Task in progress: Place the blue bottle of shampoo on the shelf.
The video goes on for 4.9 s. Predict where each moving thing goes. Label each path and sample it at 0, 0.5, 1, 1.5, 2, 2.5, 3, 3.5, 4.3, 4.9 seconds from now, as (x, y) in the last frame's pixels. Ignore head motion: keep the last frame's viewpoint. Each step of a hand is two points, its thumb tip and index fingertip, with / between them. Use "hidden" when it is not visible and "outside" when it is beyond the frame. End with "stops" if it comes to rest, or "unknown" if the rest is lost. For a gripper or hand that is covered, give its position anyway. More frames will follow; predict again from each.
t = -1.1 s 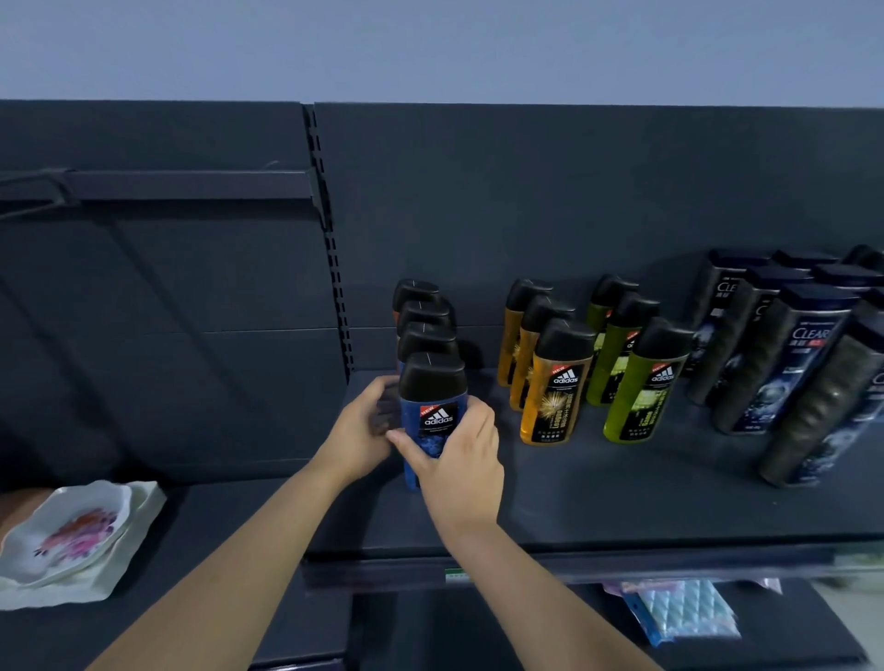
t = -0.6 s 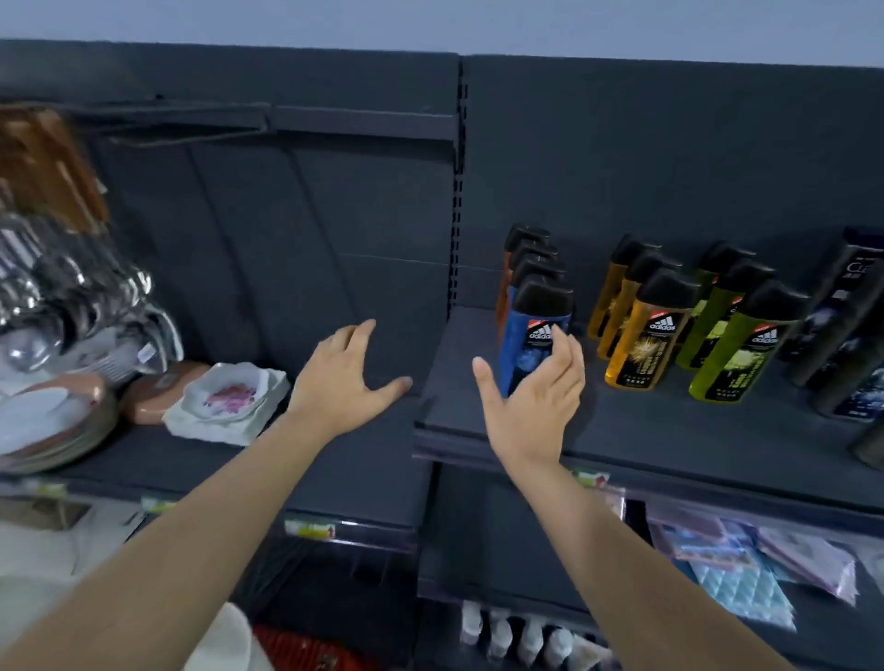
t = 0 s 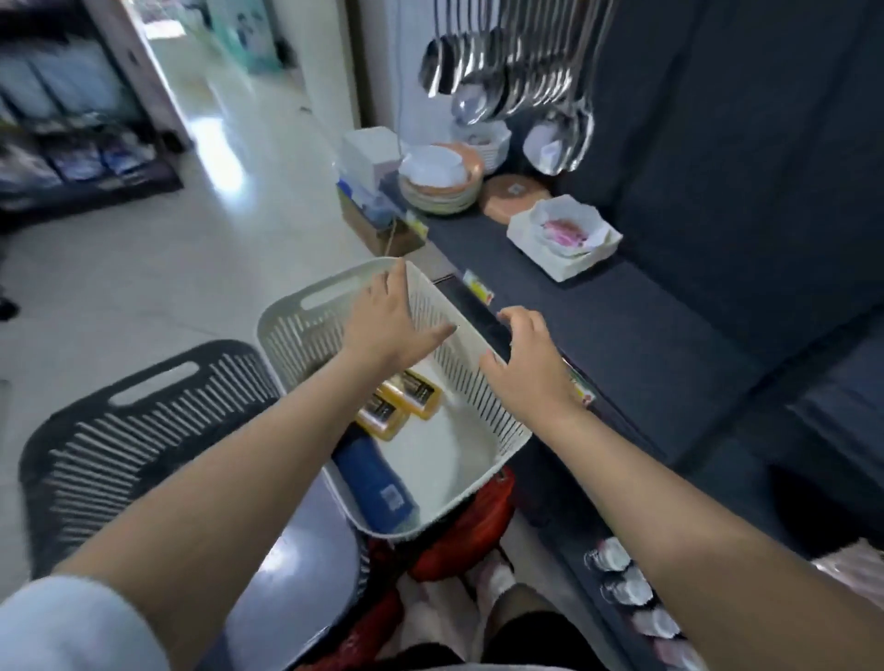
blue Adidas shampoo bottle: (370, 479) (370, 479) (348, 451) (371, 458) (380, 474) (391, 369) (700, 258) outside outside outside
amber-brown Adidas shampoo bottle: (377, 412) (377, 412) (345, 396) (373, 416) (400, 418) (461, 321) (781, 297) outside outside outside
left hand: (455, 317)/(394, 256) (400, 419)/(336, 385) (399, 477)/(365, 479) (382, 446)/(353, 446) (390, 472)/(329, 444) (429, 374)/(383, 355) (723, 303)/(684, 236) outside outside outside
right hand: (484, 344)/(496, 315) (421, 391)/(419, 370) (355, 417)/(361, 391) (381, 428)/(386, 407) (388, 445)/(414, 428) (429, 346)/(465, 320) (729, 304)/(801, 306) outside outside outside

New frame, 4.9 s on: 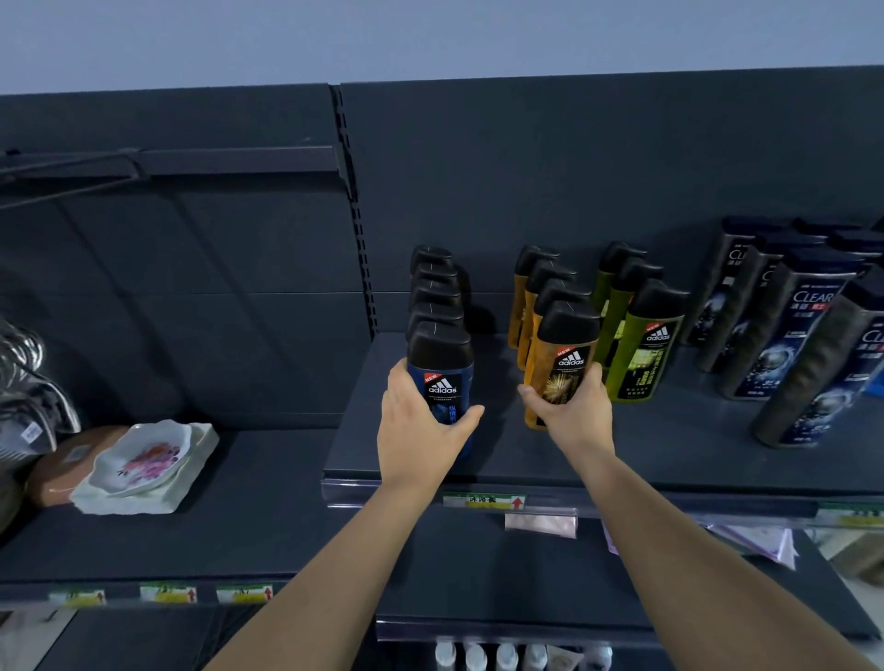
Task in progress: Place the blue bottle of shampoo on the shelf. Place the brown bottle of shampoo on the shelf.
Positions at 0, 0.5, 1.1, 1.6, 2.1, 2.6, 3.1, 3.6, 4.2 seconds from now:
amber-brown Adidas shampoo bottle: (561, 367) (556, 346) stops
amber-brown Adidas shampoo bottle: outside outside outside outside outside outside outside (163, 578) (601, 485)
left hand: (480, 405)/(414, 360) (424, 464)/(336, 380) outside outside outside outside outside (165, 577)/(108, 514) (608, 500)/(564, 380)
right hand: (522, 387)/(570, 369) (510, 394)/(594, 357) outside/(15, 577) outside outside outside outside (137, 630)/(186, 560) (570, 515)/(609, 466)

